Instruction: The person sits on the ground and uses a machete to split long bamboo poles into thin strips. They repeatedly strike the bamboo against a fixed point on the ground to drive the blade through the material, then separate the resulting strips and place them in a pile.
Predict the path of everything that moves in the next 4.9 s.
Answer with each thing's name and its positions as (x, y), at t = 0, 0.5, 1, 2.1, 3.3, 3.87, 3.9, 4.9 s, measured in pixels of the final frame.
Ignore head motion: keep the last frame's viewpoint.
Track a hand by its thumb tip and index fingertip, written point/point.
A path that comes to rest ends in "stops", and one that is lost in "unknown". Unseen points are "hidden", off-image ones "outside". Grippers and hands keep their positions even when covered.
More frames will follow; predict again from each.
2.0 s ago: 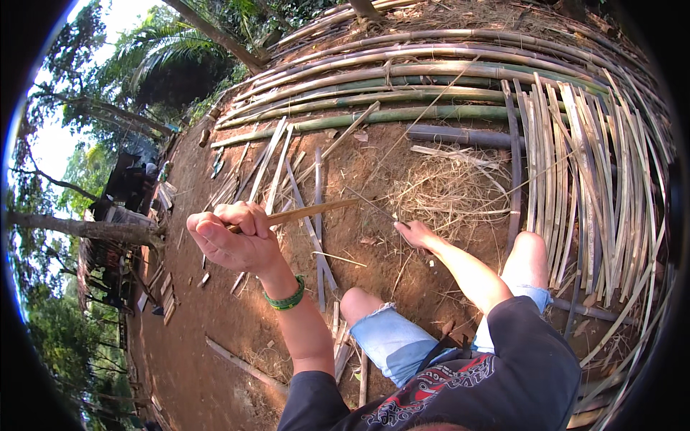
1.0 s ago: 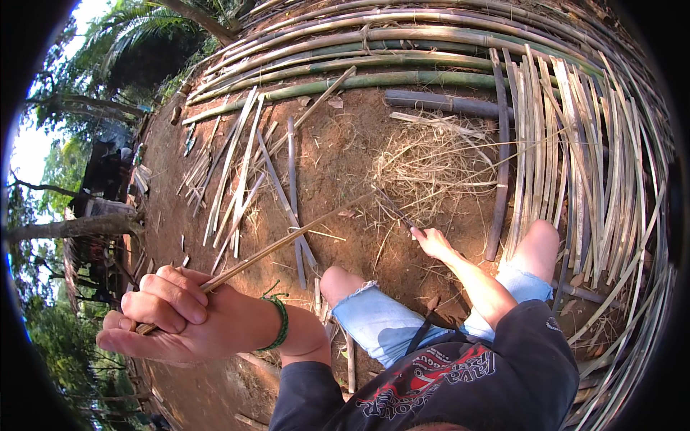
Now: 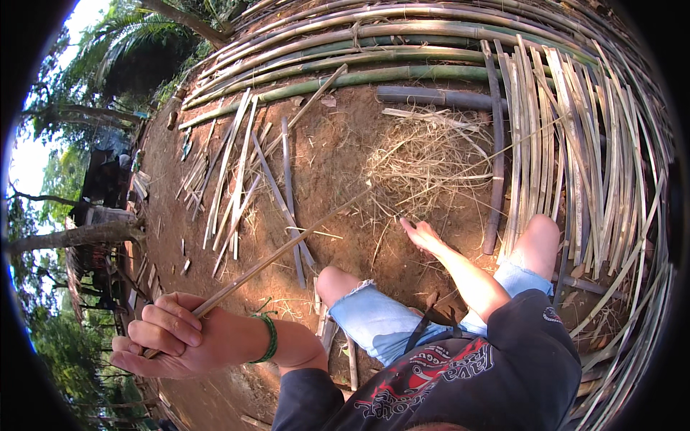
long flat bamboo strip: (275, 255) (280, 273) (286, 271) (293, 281) (284, 269) (281, 251) (277, 254) (246, 229)
machete: (390, 209) (396, 212) (357, 250) (381, 227) (368, 237) (394, 202) (391, 204) (389, 199)
left hand: (119, 361)/(155, 354) (139, 379)/(158, 370) (154, 383)/(189, 382) (202, 409)/(220, 401) (158, 377)/(193, 378) (136, 347)/(172, 355) (136, 347)/(172, 355) (92, 279)/(121, 281)
right hand: (403, 221)/(417, 241) (411, 219)/(425, 238) (381, 279)/(393, 275) (400, 240)/(414, 245) (390, 259)/(400, 263) (397, 228)/(407, 241) (400, 226)/(410, 239) (400, 217)/(409, 236)

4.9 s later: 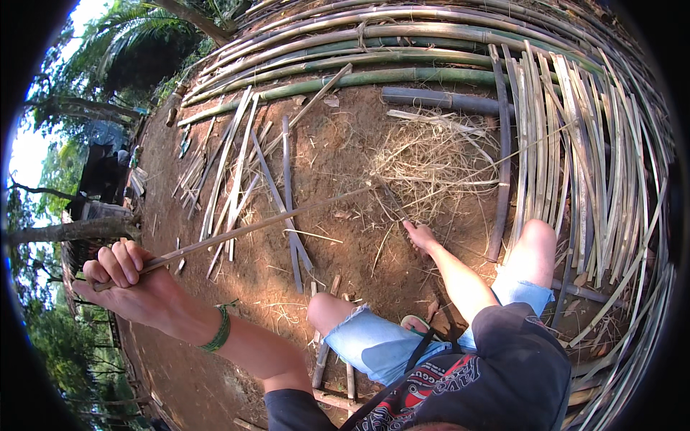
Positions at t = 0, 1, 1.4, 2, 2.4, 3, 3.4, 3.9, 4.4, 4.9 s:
long flat bamboo strip: (246, 230) (249, 192) (360, 152) (389, 243) (390, 251) (350, 282) (340, 273) (350, 268) (364, 265) (322, 260)
machete: (394, 203) (442, 191) (421, 198) (370, 235) (411, 214) (396, 217) (389, 206) (403, 205) (422, 178) (385, 226)
left hand: (76, 278)/(107, 283) (68, 221)/(125, 201) (45, 257)/(159, 230) outside outside outside outside outside outside (150, 427)/(195, 412)
right hand: (405, 221)/(414, 241) (448, 205)/(457, 220) (428, 206)/(434, 220) (419, 260)/(434, 256) (438, 222)/(446, 223) (429, 233)/(442, 232) (425, 227)/(437, 229) (432, 220)/(440, 221) (444, 210)/(451, 214) (426, 243)/(437, 242)

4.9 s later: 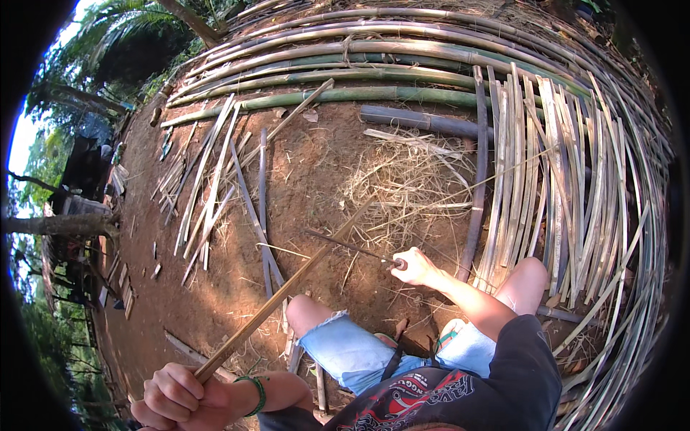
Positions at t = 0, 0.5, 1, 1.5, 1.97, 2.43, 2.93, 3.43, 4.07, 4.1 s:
long flat bamboo strip: (280, 294) (276, 288) (268, 279) (269, 291) (270, 295) (273, 293) (276, 288) (249, 258) (245, 244) (243, 246)
machete: (354, 248) (373, 225) (374, 217) (380, 216) (368, 227) (355, 239) (387, 223) (341, 223) (388, 219) (386, 222)
left hand: outside/(170, 423) (126, 418)/(166, 411) (108, 384)/(147, 385) (121, 402)/(159, 399) (128, 411)/(166, 409) (133, 426)/(168, 415) (127, 423)/(165, 412) (80, 344)/(113, 333) (69, 315)/(103, 302) (71, 317)/(104, 305)
right hand: (394, 267)/(404, 266) (397, 248)/(404, 249) (392, 251)/(400, 255) (395, 244)/(400, 245) (395, 248)/(400, 247) (393, 260)/(402, 259) (404, 244)/(409, 245) (372, 258)/(380, 262) (392, 249)/(398, 252) (390, 249)/(395, 251)

